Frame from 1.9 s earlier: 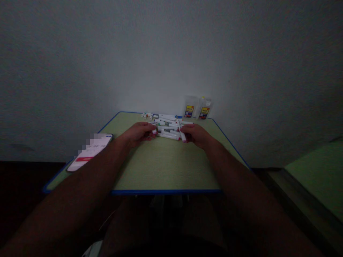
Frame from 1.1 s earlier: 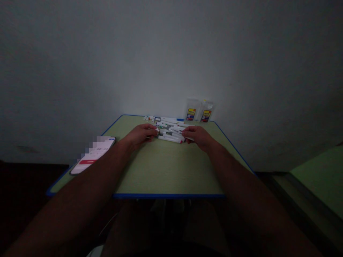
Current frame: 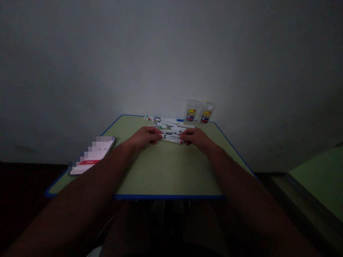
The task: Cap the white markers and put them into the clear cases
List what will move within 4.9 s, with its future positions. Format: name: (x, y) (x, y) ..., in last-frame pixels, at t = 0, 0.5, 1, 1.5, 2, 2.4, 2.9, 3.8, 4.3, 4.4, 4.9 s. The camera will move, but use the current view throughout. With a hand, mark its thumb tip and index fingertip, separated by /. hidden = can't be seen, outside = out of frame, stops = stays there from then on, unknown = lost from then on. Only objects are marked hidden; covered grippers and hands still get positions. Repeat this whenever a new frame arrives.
right hand: (179, 138)/(181, 138) (178, 138)/(180, 139) (181, 135)/(183, 132) (182, 136)/(182, 133) (183, 136)/(183, 133) (183, 134)/(183, 132) (179, 135)/(179, 129) (184, 130)/(185, 127) (184, 130)/(186, 127) (184, 130)/(186, 127) (178, 141)/(180, 138)

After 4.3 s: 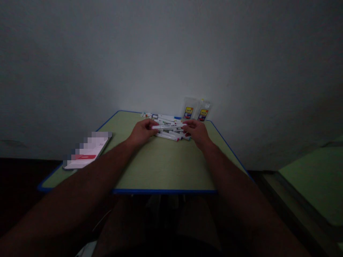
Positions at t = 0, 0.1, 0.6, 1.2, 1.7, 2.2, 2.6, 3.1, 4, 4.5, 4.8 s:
white marker with pale end: (170, 127) (170, 127) (171, 136) (183, 128) (189, 127) (200, 113) (218, 91) (209, 99) (204, 109) hidden hidden
small white marker cap: (155, 128) (155, 128) (158, 129) (192, 117) (199, 117) (210, 107) hidden hidden hidden hidden hidden
left hand: (159, 132)/(158, 127) (159, 132)/(158, 126) (161, 134)/(160, 128) (162, 135)/(163, 127) (164, 144)/(166, 140) (165, 145)/(167, 140) stops
right hand: (181, 127)/(183, 124) (181, 127)/(183, 124) (175, 137)/(177, 135) (180, 122)/(181, 125) (189, 120)/(197, 115) (213, 102)/(214, 103) (230, 76)/(230, 75) (215, 88)/(215, 87) (207, 103)/(206, 101) stops

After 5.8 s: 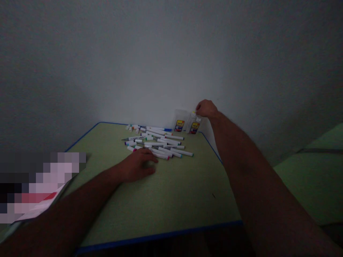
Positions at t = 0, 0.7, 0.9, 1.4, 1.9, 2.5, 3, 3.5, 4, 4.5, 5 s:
white marker with pink end: (159, 155) (159, 155) (159, 155) (159, 155) (156, 155) (154, 157) (154, 157) (158, 152) (169, 151) stops
left hand: (153, 170)/(158, 163) (150, 160)/(151, 157) (140, 148)/(142, 147) (122, 139)/(124, 135) (130, 148)/(134, 142) (133, 150)/(135, 147) (134, 150)/(136, 147) (134, 150)/(136, 147) (134, 150)/(135, 146) (135, 153)/(135, 150) (136, 154)/(140, 148)
right hand: (198, 114)/(197, 111) (181, 133)/(181, 137) (177, 138)/(177, 144) (176, 147)/(172, 145) (162, 156)/(159, 150) (162, 159)/(163, 157) (162, 160)/(162, 157) (164, 157)/(161, 154) (167, 151)/(169, 154) (167, 148)/(170, 150) (166, 149)/(169, 151)

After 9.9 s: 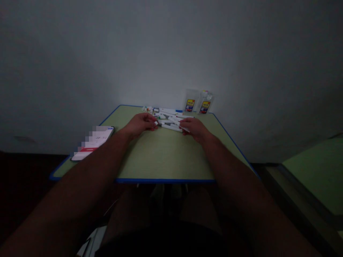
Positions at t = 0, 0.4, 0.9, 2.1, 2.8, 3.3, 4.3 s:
white marker with pink end: (180, 125) (174, 124) (171, 127) (170, 126) stops
left hand: (158, 126)/(155, 121) (157, 124)/(156, 121) (161, 128)/(158, 124) (160, 127)/(159, 124) (157, 126)/(159, 124) (163, 127)/(163, 119) (158, 126)/(158, 123)

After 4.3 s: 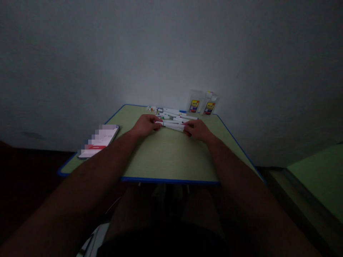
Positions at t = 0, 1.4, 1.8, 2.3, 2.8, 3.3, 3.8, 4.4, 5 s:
white marker with pink end: (173, 125) (174, 124) (173, 122) (173, 122) (175, 121) (175, 123) (175, 122) (177, 131) (184, 134)
white marker cap with pink tip: (160, 124) (161, 123) (160, 123) (159, 123) (162, 122) (162, 123) (162, 123) (164, 123) (181, 119)
left hand: (162, 126)/(162, 123) (164, 126)/(164, 123) (163, 126)/(163, 123) (162, 126)/(162, 122) (162, 126)/(163, 122) (162, 126)/(161, 122) (162, 126)/(161, 122) (165, 127)/(164, 122) (170, 128)/(170, 118)
right hand: (185, 127)/(181, 129) (186, 126)/(181, 126) (183, 126)/(184, 120) (184, 124)/(186, 121) (187, 123)/(189, 118) (186, 124)/(190, 122) (185, 124)/(188, 120) (178, 132)/(179, 130) (178, 130)/(178, 125)

